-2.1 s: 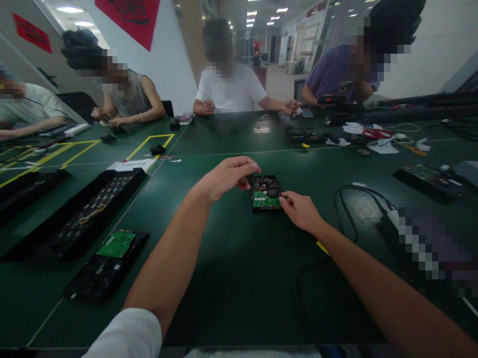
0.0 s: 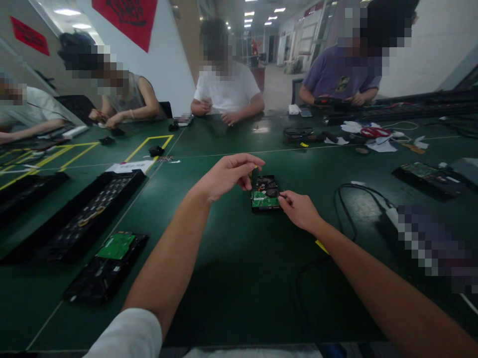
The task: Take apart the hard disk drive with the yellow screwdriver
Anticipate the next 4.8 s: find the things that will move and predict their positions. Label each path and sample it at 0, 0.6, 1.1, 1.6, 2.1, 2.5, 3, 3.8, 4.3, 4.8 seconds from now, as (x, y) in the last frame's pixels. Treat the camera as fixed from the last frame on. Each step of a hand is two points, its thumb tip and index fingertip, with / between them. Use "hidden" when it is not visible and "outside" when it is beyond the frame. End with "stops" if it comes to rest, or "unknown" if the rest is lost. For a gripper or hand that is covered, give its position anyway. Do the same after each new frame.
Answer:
left hand: (259, 167)/(264, 166) (260, 172)/(267, 166) (259, 168)/(266, 170) (258, 167)/(261, 168) (258, 165)/(256, 171) (259, 165)/(257, 172) (258, 166)/(254, 168) (259, 165)/(261, 168) stops

